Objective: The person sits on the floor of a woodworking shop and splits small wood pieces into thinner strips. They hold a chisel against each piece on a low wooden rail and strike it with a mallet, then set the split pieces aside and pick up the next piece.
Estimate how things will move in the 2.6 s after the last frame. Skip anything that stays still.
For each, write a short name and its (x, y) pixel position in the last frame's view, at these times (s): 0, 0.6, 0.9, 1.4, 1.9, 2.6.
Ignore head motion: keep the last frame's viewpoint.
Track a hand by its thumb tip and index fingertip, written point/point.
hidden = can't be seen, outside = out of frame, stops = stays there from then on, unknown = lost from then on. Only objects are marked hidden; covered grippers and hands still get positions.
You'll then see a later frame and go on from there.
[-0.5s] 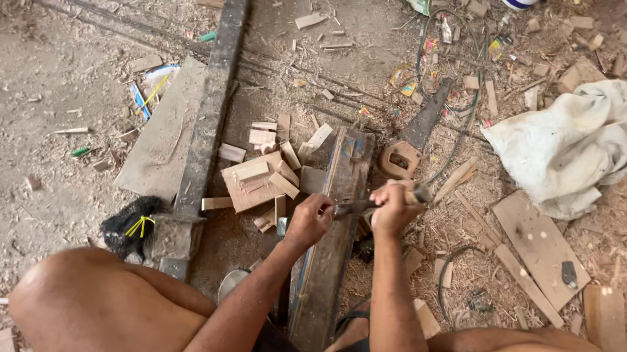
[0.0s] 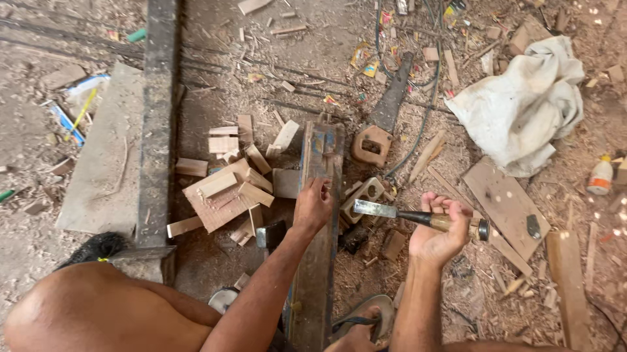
wooden-handled chisel: (421, 218) (463, 222) (434, 221) (358, 221) (349, 211) (394, 230)
small thin wood piece: hidden hidden hidden (255, 179) (303, 188) (323, 220)
left hand: (327, 199)/(328, 188) (296, 187)/(293, 182) (248, 189)/(232, 183) (265, 178)/(261, 175) (307, 194)/(305, 185) (323, 222)/(324, 213)
right hand: (455, 205)/(451, 210) (476, 204)/(474, 205) (445, 197)/(438, 204) (349, 202)/(347, 212) (336, 198)/(337, 205) (398, 205)/(393, 216)

